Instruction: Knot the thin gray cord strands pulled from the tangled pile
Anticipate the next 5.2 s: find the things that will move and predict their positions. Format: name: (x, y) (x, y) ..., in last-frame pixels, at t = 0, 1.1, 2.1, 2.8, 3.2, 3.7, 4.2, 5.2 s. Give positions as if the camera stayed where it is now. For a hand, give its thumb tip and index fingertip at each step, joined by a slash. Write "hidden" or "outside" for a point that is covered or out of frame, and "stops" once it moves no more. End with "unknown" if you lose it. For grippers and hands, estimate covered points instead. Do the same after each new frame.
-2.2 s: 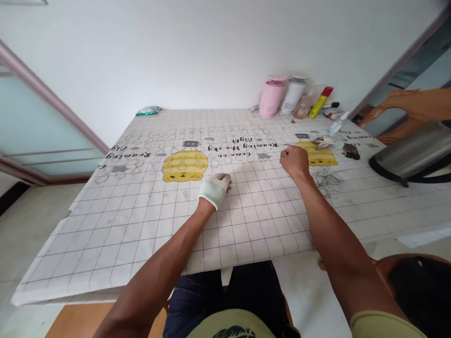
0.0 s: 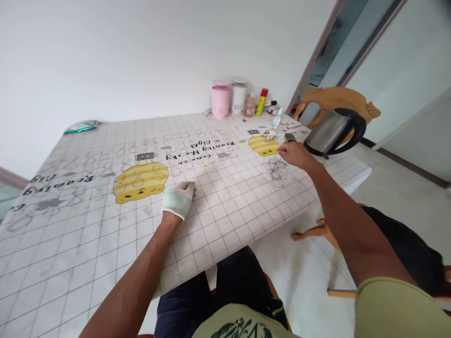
tangled pile of gray cords: (276, 169) (274, 172) (272, 175) (278, 171) (276, 171) (276, 172) (270, 179) (270, 179)
thin gray cord strand: hidden hidden hidden hidden hidden (281, 169) (292, 162) (263, 162)
left hand: (193, 185)/(197, 188) (197, 187)/(200, 192) (198, 188)/(201, 191) (200, 190)/(201, 191) (199, 190)/(201, 191) (200, 190)/(202, 191) (200, 191)/(202, 193) (210, 186)/(213, 190)

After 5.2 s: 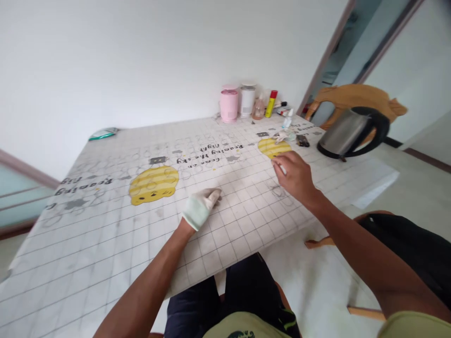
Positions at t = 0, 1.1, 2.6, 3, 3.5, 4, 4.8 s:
thin gray cord strand: (273, 166) (201, 182) (209, 195) (208, 193) (205, 187) (209, 179) (209, 177)
left hand: (219, 189)/(221, 193) (202, 182)/(205, 188) (214, 196)/(212, 202) (210, 192)/(210, 197) (205, 183)/(209, 191) (214, 190)/(206, 177) (211, 187)/(201, 176)
right hand: (275, 163)/(271, 166) (203, 173)/(200, 178) (214, 174)/(215, 180) (216, 172)/(216, 180) (217, 168)/(216, 175) (220, 164)/(217, 170) (220, 163)/(217, 169)

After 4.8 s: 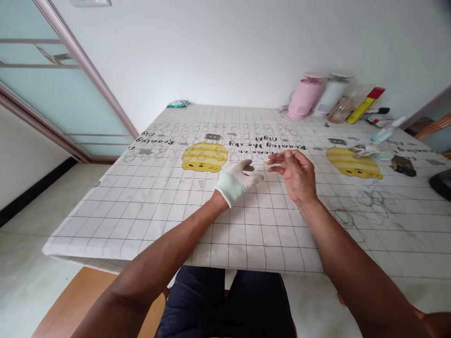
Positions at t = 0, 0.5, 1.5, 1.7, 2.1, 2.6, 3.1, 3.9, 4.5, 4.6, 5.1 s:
thin gray cord strand: (264, 164) (258, 173) (263, 177) (260, 174) (259, 176) (259, 175) (268, 161) (261, 168) (258, 167) stops
left hand: (262, 176)/(252, 161) (255, 170)/(257, 173) (257, 178)/(257, 182) (253, 176)/(254, 181) (250, 182)/(249, 189) (252, 180)/(251, 186) (246, 154)/(248, 165) (260, 168)/(258, 173) (257, 164)/(254, 169) (254, 165)/(253, 169) (255, 169)/(255, 167)
right hand: (288, 151)/(279, 158) (281, 155)/(272, 164) (280, 162)/(278, 176) (271, 165)/(269, 170) (260, 174)/(260, 170) (262, 170)/(262, 169) (282, 160)/(283, 157) (268, 165)/(261, 159) (266, 167)/(258, 161) stops

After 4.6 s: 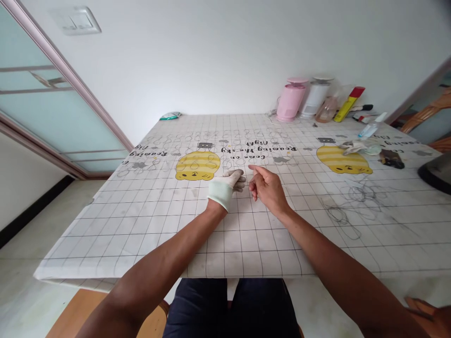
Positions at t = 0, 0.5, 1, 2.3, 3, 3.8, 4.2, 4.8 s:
thin gray cord strand: (247, 172) (248, 174) (246, 178) (240, 179) (111, 184) hidden hidden hidden
left hand: (244, 170)/(244, 174) (246, 174)/(246, 172) (246, 182)/(250, 187) unknown
right hand: (255, 172)/(247, 166) (254, 171)/(247, 169) (254, 183)/(243, 178) (248, 174)/(251, 185) unknown

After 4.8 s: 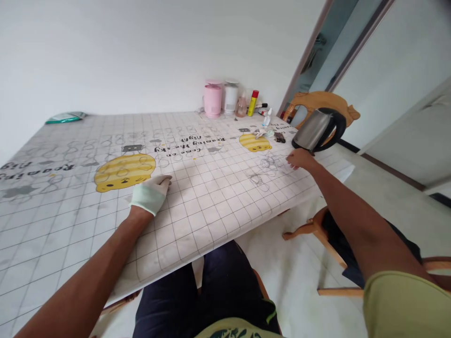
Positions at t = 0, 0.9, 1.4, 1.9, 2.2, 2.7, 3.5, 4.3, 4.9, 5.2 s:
thin gray cord strand: hidden (286, 156) (288, 157) (272, 152) (258, 149) (165, 180) (172, 172) (176, 177) (165, 177) (166, 176)
left hand: (166, 180)/(173, 178) (168, 182)/(173, 180) (168, 182)/(173, 181) (168, 182)/(173, 181) (175, 177)/(182, 177) (165, 171)/(169, 171) (169, 174)/(174, 174) (169, 174)/(172, 177) (163, 174)/(164, 181) (165, 173)/(165, 180)

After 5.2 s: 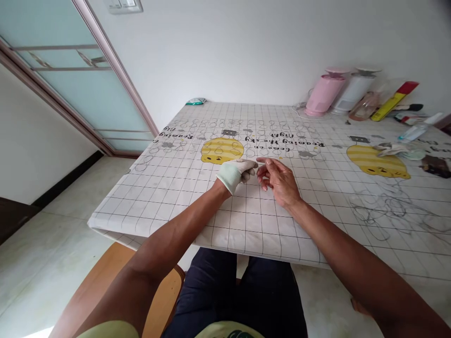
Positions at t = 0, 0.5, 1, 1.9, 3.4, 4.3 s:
thin gray cord strand: (257, 166) (260, 182) (262, 188) (257, 198) (262, 165) (264, 169)
left hand: (256, 163)/(254, 170) (260, 179)/(257, 183) (256, 192)/(255, 194) (252, 205)/(251, 207) (258, 159)/(260, 161) (259, 160)/(254, 165)
right hand: (267, 160)/(256, 162) (270, 168)/(262, 177) (276, 175)/(267, 183) (275, 184)/(272, 200) (276, 156)/(265, 165) (267, 161)/(268, 175)

